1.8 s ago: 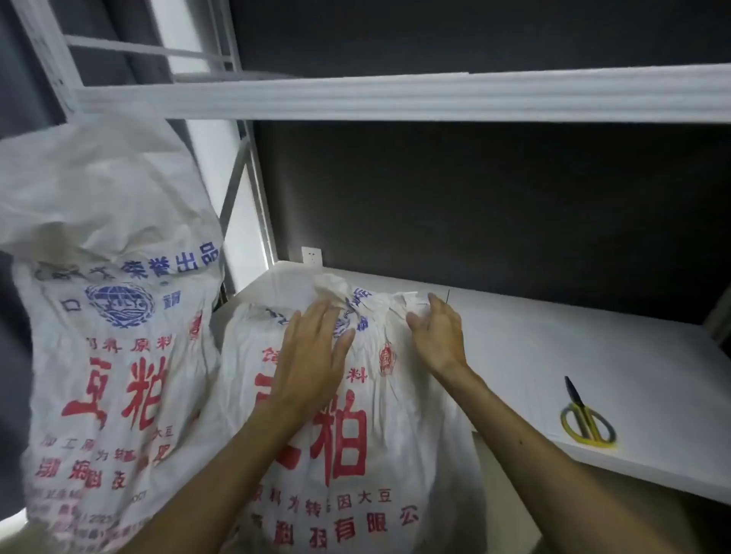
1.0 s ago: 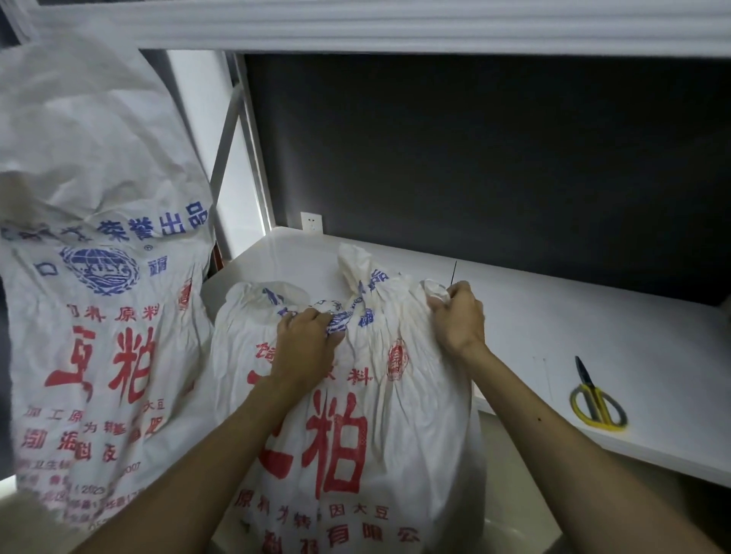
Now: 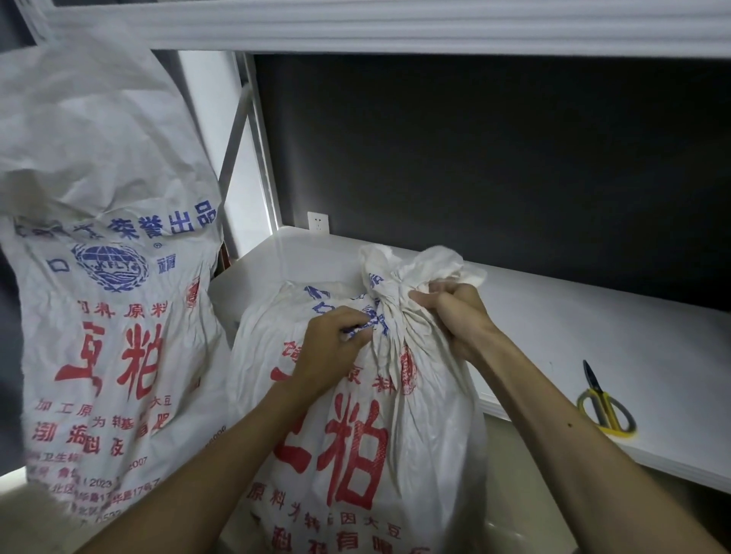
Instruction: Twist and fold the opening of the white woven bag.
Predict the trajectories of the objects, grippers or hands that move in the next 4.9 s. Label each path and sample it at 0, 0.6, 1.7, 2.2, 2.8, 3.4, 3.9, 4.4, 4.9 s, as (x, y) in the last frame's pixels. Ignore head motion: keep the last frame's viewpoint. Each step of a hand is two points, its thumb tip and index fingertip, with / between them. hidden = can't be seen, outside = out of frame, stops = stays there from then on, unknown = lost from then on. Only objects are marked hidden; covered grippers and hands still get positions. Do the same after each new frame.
white woven bag with red and blue print: (363, 409) (360, 417) (368, 420) (363, 423) (366, 419) (370, 400) (386, 398) (394, 399) (397, 401)
left hand: (369, 326)/(370, 315) (391, 288)/(379, 295) (396, 294)/(379, 297) (383, 302)/(380, 299) (387, 294)/(384, 293) (307, 300)/(273, 320) (343, 304)/(350, 304) (398, 313)/(398, 306) (401, 315)/(387, 303)
right hand: (410, 295)/(414, 300) (400, 326)/(386, 321) (406, 326)/(428, 341) (378, 321)/(398, 348) (380, 319)/(381, 322) (408, 308)/(399, 309) (435, 304)/(448, 318) (415, 308)/(432, 322) (405, 308)/(423, 307)

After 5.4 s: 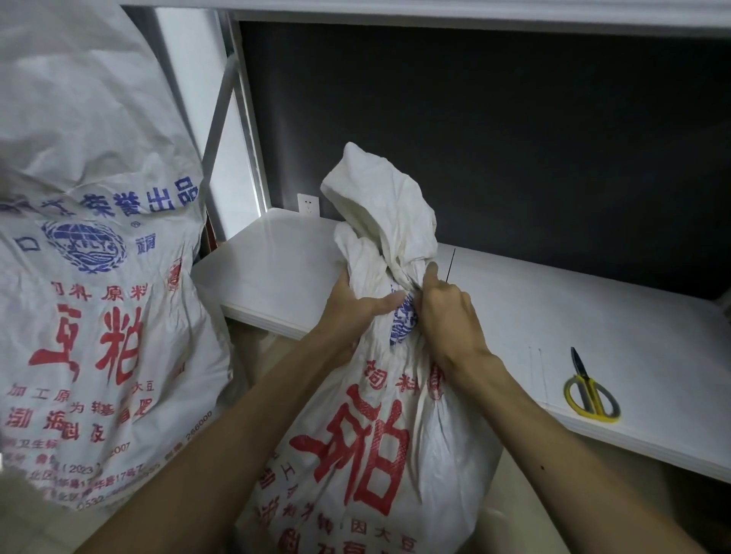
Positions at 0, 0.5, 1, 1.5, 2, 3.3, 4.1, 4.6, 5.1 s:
white woven bag with red and blue print: (386, 394) (382, 388) (385, 388) (384, 388) (381, 387) (372, 389) (376, 391) stops
left hand: (407, 293)/(376, 265) (390, 282)/(364, 266) (401, 287)/(375, 269) (388, 284)/(370, 276) (386, 280)/(370, 266) (386, 277)/(375, 275) (393, 283)/(386, 279) (393, 280)/(383, 279) (389, 278)/(378, 277)
right hand: (426, 290)/(432, 256) (404, 285)/(393, 293) (409, 283)/(427, 311) (404, 289)/(398, 303) (393, 287)/(410, 310) (384, 293)/(404, 320) (384, 298)/(394, 325) (397, 299)/(417, 324) (380, 293)/(399, 319)

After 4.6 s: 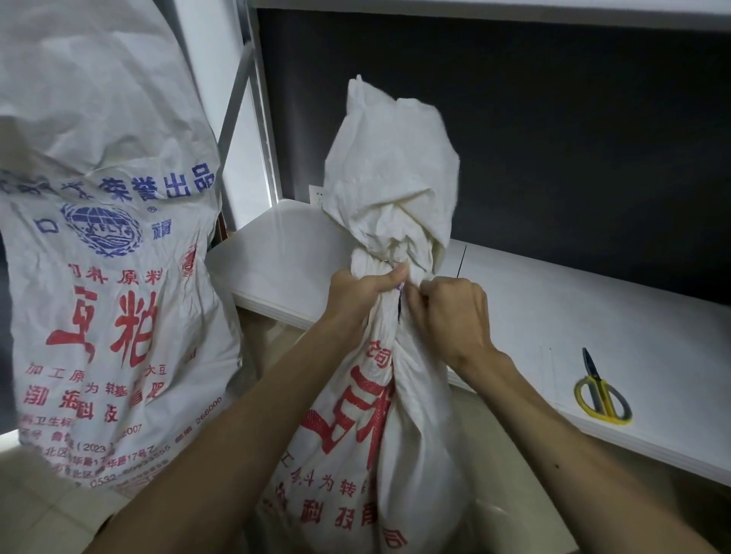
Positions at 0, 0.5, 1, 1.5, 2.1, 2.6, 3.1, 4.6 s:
white woven bag with red and blue print: (388, 383) (386, 386) (383, 385) (388, 384) (385, 388) (385, 389) (388, 380) (376, 392)
left hand: (410, 272)/(399, 271) (406, 269)/(394, 269) (407, 271)/(400, 267) (399, 275)/(396, 271) (407, 272)/(390, 270) (404, 279)/(393, 277) (408, 286)/(404, 277) (395, 291)/(382, 290)
right hand: (413, 291)/(432, 317) (396, 284)/(414, 312) (402, 291)/(411, 312) (424, 272)/(450, 305) (413, 300)/(420, 305) (424, 236)/(416, 256) (409, 207)/(415, 218) (420, 264)/(405, 301)

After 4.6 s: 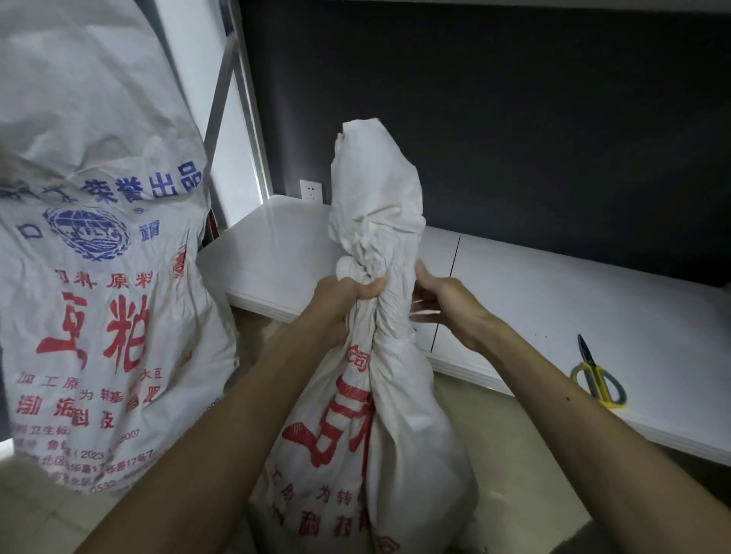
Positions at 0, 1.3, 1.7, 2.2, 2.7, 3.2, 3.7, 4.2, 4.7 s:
white woven bag with red and blue print: (375, 388) (378, 391) (378, 387) (385, 386) (387, 396) (388, 387) (392, 393) (385, 396) (382, 395)
left hand: (389, 286)/(377, 286) (402, 284)/(388, 287) (392, 276)/(390, 284) (394, 269)/(393, 280) (395, 271)/(387, 280) (395, 266)/(403, 274) (385, 277)/(403, 298) (370, 269)/(392, 291) (384, 281)/(396, 295)
right hand: (414, 259)/(401, 296) (401, 327)/(401, 328) (386, 289)/(386, 310) (391, 282)/(423, 306) (396, 318)/(403, 326) (391, 302)/(380, 313) (393, 284)/(416, 319) (382, 292)/(408, 316) (404, 266)/(385, 278)

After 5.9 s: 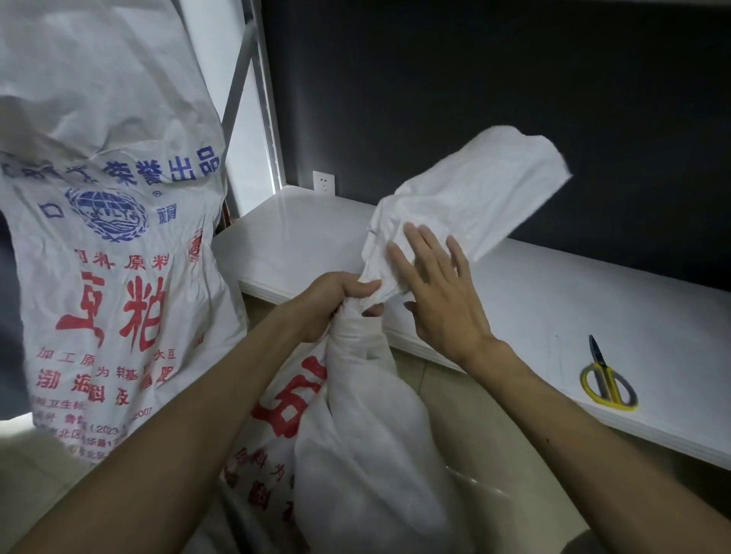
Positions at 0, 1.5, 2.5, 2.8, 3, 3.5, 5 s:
white woven bag with red and blue print: (360, 394) (357, 403) (354, 415) (357, 415) (359, 416) (348, 418) (352, 422)
left hand: (385, 289)/(386, 299) (402, 325)/(400, 329) (400, 337)/(402, 301) (419, 342)/(403, 318) (421, 329)/(410, 322) (408, 324)/(392, 338) (414, 329)/(408, 309)
right hand: (412, 300)/(399, 240) (416, 296)/(393, 267) (429, 325)/(413, 322) (434, 333)/(412, 318) (434, 329)/(414, 285) (420, 303)/(414, 281) (419, 338)/(422, 273)

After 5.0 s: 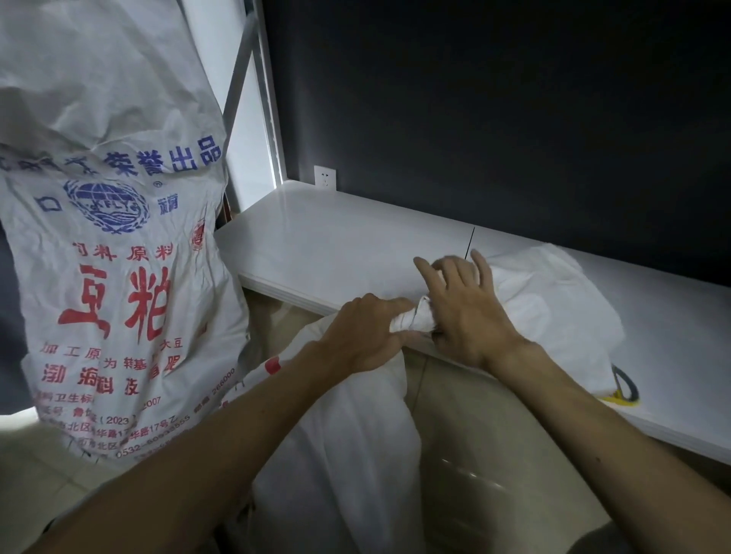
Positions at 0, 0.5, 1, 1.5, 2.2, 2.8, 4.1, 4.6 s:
white woven bag with red and blue print: (354, 417) (362, 420) (366, 422) (364, 420) (375, 420) (369, 421) (386, 425) (395, 421)
left hand: (416, 324)/(411, 304) (421, 341)/(397, 330) (402, 331)/(405, 307) (420, 338)/(408, 330) (425, 347)/(410, 337) (406, 319)/(396, 302) (425, 324)/(405, 330) (424, 332)/(400, 336)
right hand: (421, 333)/(424, 268) (439, 297)/(431, 289) (445, 343)/(433, 340) (428, 343)/(422, 303) (432, 286)/(428, 289) (428, 315)/(436, 318) (430, 295)/(429, 265) (432, 279)/(443, 294)

